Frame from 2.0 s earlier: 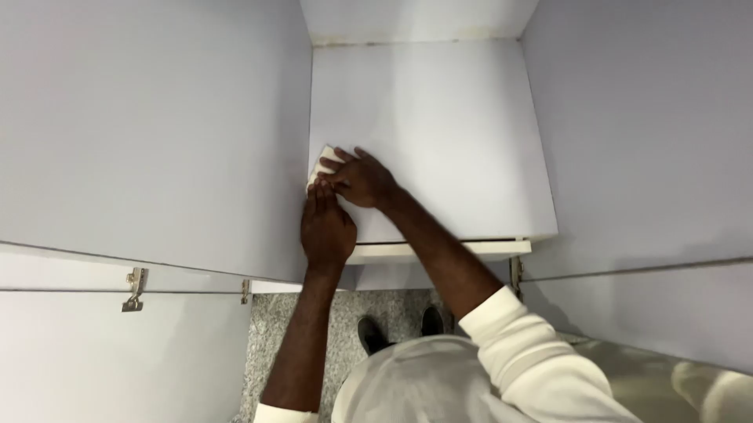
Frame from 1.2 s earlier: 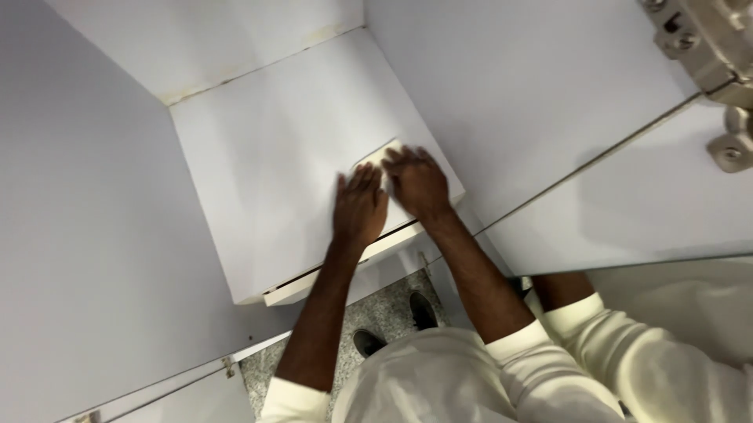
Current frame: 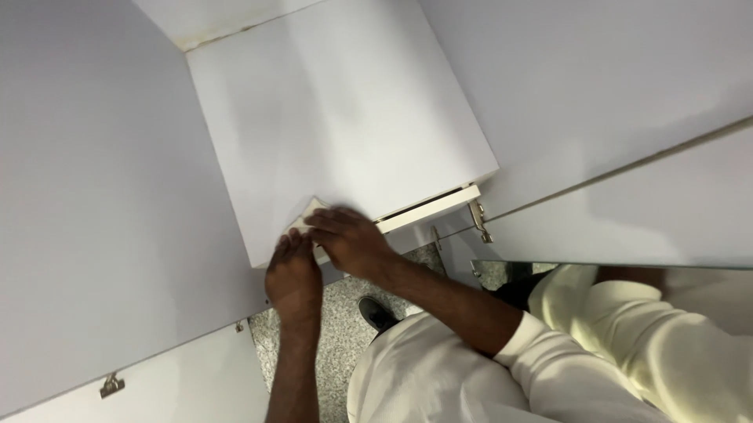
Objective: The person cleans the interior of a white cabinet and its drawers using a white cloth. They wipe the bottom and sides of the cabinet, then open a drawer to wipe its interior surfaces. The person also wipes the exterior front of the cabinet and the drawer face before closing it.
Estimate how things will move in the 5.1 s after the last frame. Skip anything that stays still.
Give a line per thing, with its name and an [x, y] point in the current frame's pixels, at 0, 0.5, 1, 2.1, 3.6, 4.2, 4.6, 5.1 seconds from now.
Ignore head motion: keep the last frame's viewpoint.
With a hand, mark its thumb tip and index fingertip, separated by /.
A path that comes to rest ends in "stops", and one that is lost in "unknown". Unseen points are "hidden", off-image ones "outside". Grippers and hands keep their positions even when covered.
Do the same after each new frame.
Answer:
white cloth: [306, 220] [328, 195] [327, 185] [290, 260] [288, 210] stops
white drawer with lock: [406, 219] [406, 219] [406, 219] [406, 219] [341, 234] [362, 236] [372, 271] [419, 321]
left hand: [302, 246]/[304, 233] [327, 224]/[324, 207] [329, 230]/[327, 202] [330, 294]/[304, 275] [299, 262]/[292, 250] [322, 254]/[317, 252] [339, 290]/[335, 291] [405, 341]/[398, 346]
right hand: [322, 240]/[310, 234] [341, 220]/[340, 210] [339, 198]/[337, 182] [311, 272]/[295, 259] [402, 210]/[405, 200] [425, 206]/[431, 204] [434, 244]/[448, 245] [506, 301]/[514, 308]

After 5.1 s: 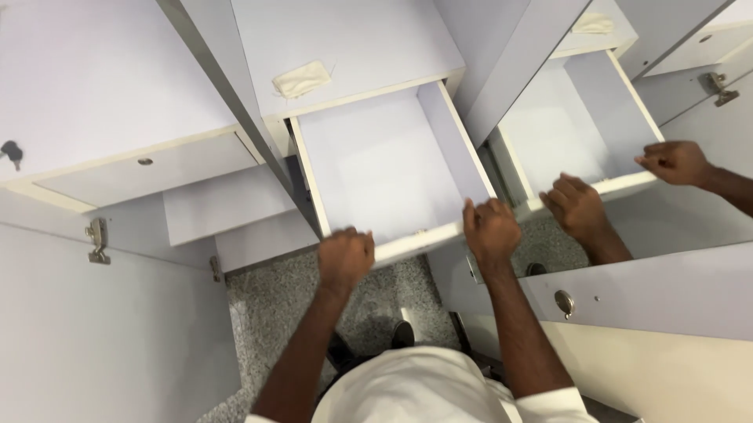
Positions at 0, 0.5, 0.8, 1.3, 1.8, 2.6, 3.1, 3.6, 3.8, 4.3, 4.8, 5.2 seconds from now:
white cloth: [301, 80] [301, 80] [301, 80] [301, 80] [255, 72] [252, 113] [261, 118] [277, 128] [284, 139] [331, 213] [354, 268] [316, 283]
white drawer with lock: [388, 170] [388, 180] [381, 174] [337, 150] stops
left hand: [371, 233]/[363, 244] [390, 253]/[376, 265] [392, 253]/[376, 264] [373, 223]/[363, 225] [268, 108]/[249, 77] [257, 141]/[249, 130] [264, 119]/[269, 134] [283, 139]/[286, 139] [291, 144]/[292, 153] [338, 218]/[336, 223] [358, 269]/[352, 264] [313, 288]/[310, 289]
right hand: [469, 203]/[476, 215] [494, 224]/[494, 236] [495, 223]/[495, 235] [448, 184]/[457, 187] [295, 107]/[276, 82] [281, 127]/[269, 114] [269, 123]/[274, 130] [282, 130]/[288, 136] [287, 137]/[295, 143] [333, 207]/[344, 212] [355, 255]/[365, 254] [326, 289]/[323, 275]

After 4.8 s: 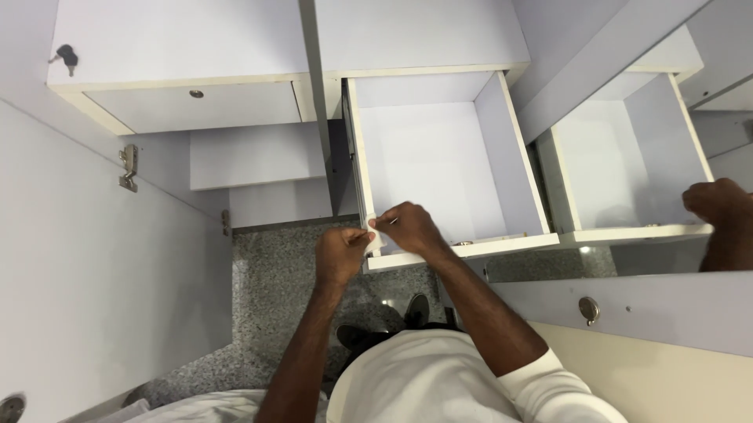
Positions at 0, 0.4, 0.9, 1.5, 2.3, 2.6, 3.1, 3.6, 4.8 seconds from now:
white cloth: [373, 235] [336, 249] [321, 272] [382, 276] [480, 263] [446, 252] [420, 218] [432, 217] [438, 219]
left hand: [375, 237]/[369, 233] [329, 250]/[326, 251] [318, 279]/[314, 271] [377, 280]/[378, 278] [483, 266]/[485, 251] [446, 256]/[441, 248] [421, 200]/[422, 196] [432, 207]/[426, 203] [431, 218]/[442, 214]
right hand: [373, 224]/[381, 224] [342, 252]/[340, 240] [336, 284]/[332, 279] [395, 285]/[389, 277] [492, 274]/[497, 264] [454, 254]/[466, 253] [433, 227]/[440, 228] [431, 228]/[437, 236] [437, 238]/[441, 225]

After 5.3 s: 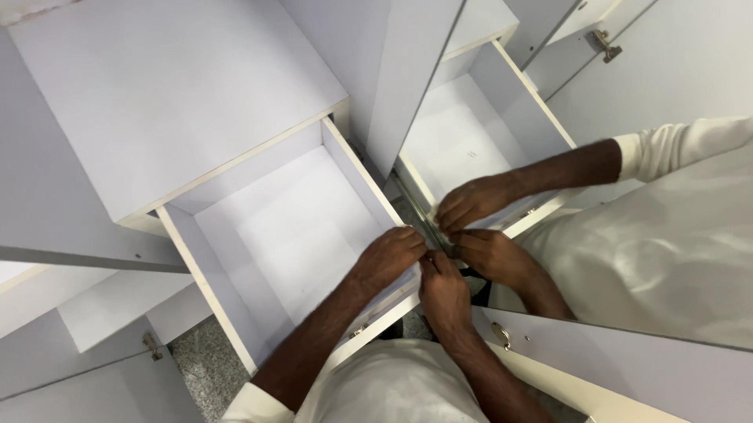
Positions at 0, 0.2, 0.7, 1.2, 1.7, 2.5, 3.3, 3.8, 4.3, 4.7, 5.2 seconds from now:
white cloth: [382, 199] [368, 183] [334, 145] [324, 148] [326, 213] [399, 279] [443, 231] [385, 172] [365, 154] [353, 157] [347, 181]
left hand: [413, 256]/[419, 250] [413, 260]/[420, 254] [327, 153]/[335, 149] [312, 153]/[317, 153] [314, 216]/[318, 215] [392, 295]/[398, 292] [433, 235]/[439, 233] [352, 190]/[355, 183] [368, 181]/[362, 167] [372, 177]/[356, 168] [377, 210]/[362, 206]
right hand: [428, 271]/[426, 261] [423, 268]/[422, 260] [350, 163]/[348, 159] [335, 169]/[330, 163] [336, 234]/[332, 226] [412, 314]/[409, 304] [455, 238]/[453, 234] [409, 173]/[401, 161] [371, 170]/[366, 155] [367, 167]/[356, 154] [362, 185]/[345, 181]

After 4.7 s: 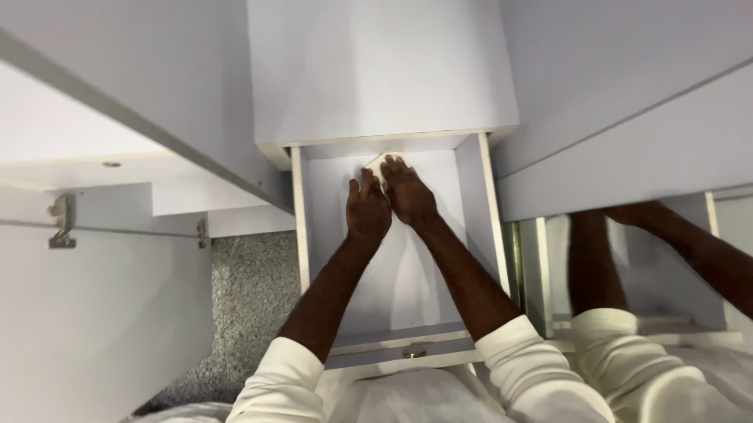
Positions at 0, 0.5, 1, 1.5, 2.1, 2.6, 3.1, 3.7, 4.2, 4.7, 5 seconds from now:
white cloth: [379, 166] [361, 184] [325, 219] [374, 209] [344, 244] [344, 270] [368, 306] [354, 335] [371, 360] [369, 388] [363, 377]
left hand: [385, 196]/[376, 178] [375, 227]/[364, 213] [332, 261]/[322, 265] [358, 240]/[362, 224] [332, 268]/[322, 275] [326, 306]/[326, 297] [348, 331]/[355, 328] [331, 327]/[333, 328] [356, 355]/[355, 353] [361, 378]/[356, 369] [351, 387]/[355, 369]
right hand: [386, 184]/[384, 164] [371, 200]/[357, 186] [340, 243]/[326, 229] [387, 228]/[388, 219] [364, 269]/[348, 248] [367, 298]/[346, 291] [388, 312]/[392, 317] [370, 335]/[367, 329] [372, 358]/[377, 358] [364, 391]/[363, 379] [368, 386]/[366, 375]

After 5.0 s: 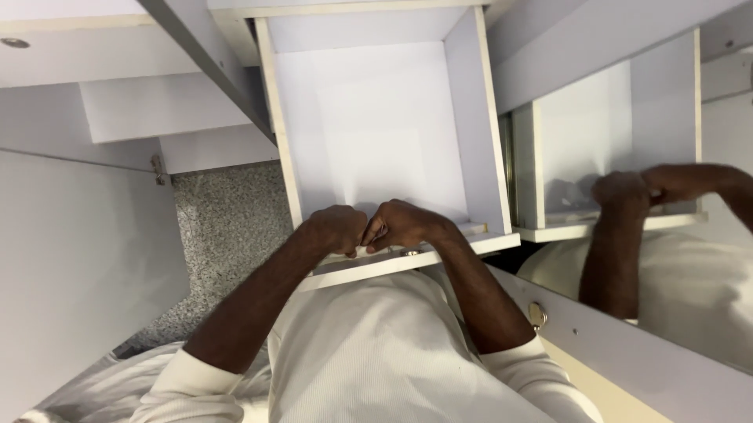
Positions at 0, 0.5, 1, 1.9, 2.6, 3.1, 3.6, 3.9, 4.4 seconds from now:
white cloth: [362, 248] [429, 229] [405, 237] [354, 192] [381, 228] [414, 212] [384, 224] [386, 234] [387, 243]
left hand: [350, 258]/[351, 245] [419, 240]/[419, 226] [404, 248]/[395, 237] [331, 205]/[331, 205] [368, 236]/[370, 228] [399, 220]/[414, 218] [370, 234]/[372, 225] [365, 241]/[376, 232] [376, 269]/[373, 250]
right hand: [370, 252]/[365, 245] [434, 228]/[437, 226] [416, 240]/[411, 235] [373, 207]/[361, 190] [401, 227]/[378, 227] [415, 210]/[429, 212] [404, 222]/[412, 225] [395, 233]/[400, 234] [387, 246]/[391, 244]

